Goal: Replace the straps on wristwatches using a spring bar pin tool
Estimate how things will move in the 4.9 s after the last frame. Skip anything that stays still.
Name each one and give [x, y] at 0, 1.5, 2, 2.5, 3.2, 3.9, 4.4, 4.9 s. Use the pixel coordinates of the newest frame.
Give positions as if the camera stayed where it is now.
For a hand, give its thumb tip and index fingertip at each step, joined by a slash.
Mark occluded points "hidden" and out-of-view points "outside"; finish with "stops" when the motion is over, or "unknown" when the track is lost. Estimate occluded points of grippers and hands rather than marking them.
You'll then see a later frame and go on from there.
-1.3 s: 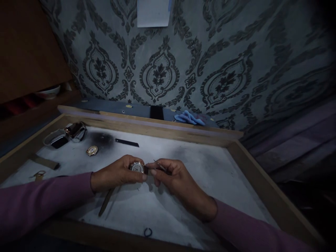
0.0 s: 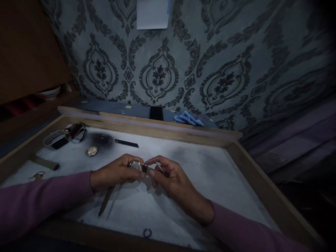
right hand: [147, 169]/[143, 165] [148, 169]/[143, 170] [147, 169]/[143, 165] [148, 168]/[143, 172] [148, 169]/[142, 170] [146, 169]/[143, 169] [147, 169]/[141, 169] [147, 169]/[145, 175]

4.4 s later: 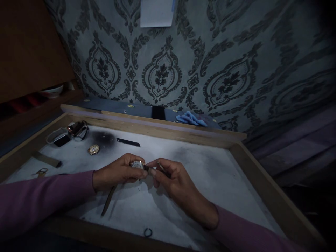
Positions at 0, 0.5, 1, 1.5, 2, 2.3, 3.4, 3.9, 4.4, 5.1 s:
silver wristwatch with brown strap: [138, 166] [138, 167] [137, 166] [137, 166] [137, 165] [137, 165] [137, 173] [137, 173] [137, 173] [137, 176]
left hand: [153, 174]/[142, 175] [152, 175]/[141, 176] [152, 176]/[140, 176] [154, 176]/[141, 176] [152, 176]/[141, 177] [153, 176]/[142, 177] [156, 165]/[141, 173] [156, 169]/[143, 176] unknown

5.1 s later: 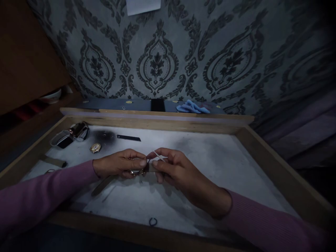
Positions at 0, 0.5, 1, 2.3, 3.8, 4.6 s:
thin metal spring bar tool: [160, 157] [160, 158] [160, 158] [161, 158] [161, 163] [161, 164]
left hand: [153, 162]/[146, 172] [150, 164]/[144, 176] [147, 158]/[143, 176] [140, 172]/[143, 179] [143, 183]/[135, 180] [143, 184]/[135, 181]
right hand: [152, 161]/[144, 157] [151, 163]/[144, 159] [150, 161]/[143, 161] [152, 162]/[142, 162] [154, 166]/[144, 170] [153, 166]/[144, 171]

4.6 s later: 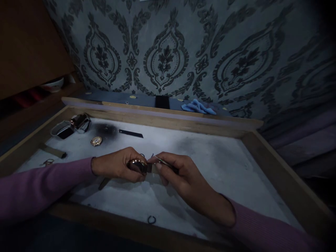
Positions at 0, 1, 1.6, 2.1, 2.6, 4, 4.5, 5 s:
silver wristwatch with brown strap: [137, 166] [139, 166] [141, 160] [141, 161] stops
left hand: [144, 182]/[136, 178] [149, 182]/[137, 176] [153, 170]/[145, 171] [155, 170]/[145, 170] [157, 166]/[147, 168] [154, 167]/[146, 169] [154, 168]/[145, 170] [152, 171]/[145, 172]
right hand: [157, 164]/[146, 168] [158, 166]/[145, 169] [160, 161]/[148, 164] [158, 161]/[148, 166] [157, 161]/[149, 168] [154, 161]/[148, 171] [154, 163]/[148, 173] [155, 162]/[150, 177]

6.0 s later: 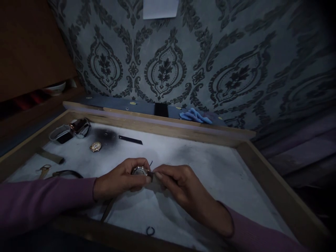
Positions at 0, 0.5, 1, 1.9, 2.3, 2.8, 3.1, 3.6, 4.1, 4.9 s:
right hand: [155, 172]/[154, 190] [155, 172]/[150, 184] [155, 171]/[150, 185] [155, 174]/[154, 190] [155, 172]/[152, 186] [155, 172]/[153, 187] [155, 171]/[153, 187] [155, 172]/[155, 190] [154, 173]/[153, 191] [155, 174]/[152, 189]

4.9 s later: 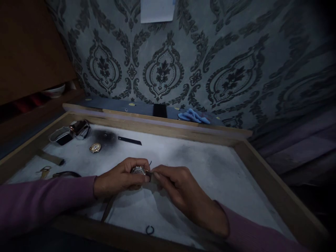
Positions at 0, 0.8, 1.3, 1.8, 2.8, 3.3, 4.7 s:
silver wristwatch with brown strap: [139, 171] [139, 171] [139, 172] [140, 173] [139, 169] [140, 170] [158, 168]
thin metal spring bar tool: [155, 173] [154, 172] [153, 174] [153, 174] [155, 172] [156, 173] [171, 173]
left hand: [153, 179]/[147, 178] [153, 179]/[147, 178] [153, 180]/[148, 180] [153, 180]/[147, 180] [153, 179]/[146, 179] [155, 180]/[145, 180] [168, 178]/[163, 179]
right hand: [154, 173]/[151, 188] [155, 173]/[152, 187] [155, 175]/[153, 190] [158, 175]/[158, 191] [157, 172]/[150, 182] [158, 174]/[151, 184] [173, 173]/[169, 185]

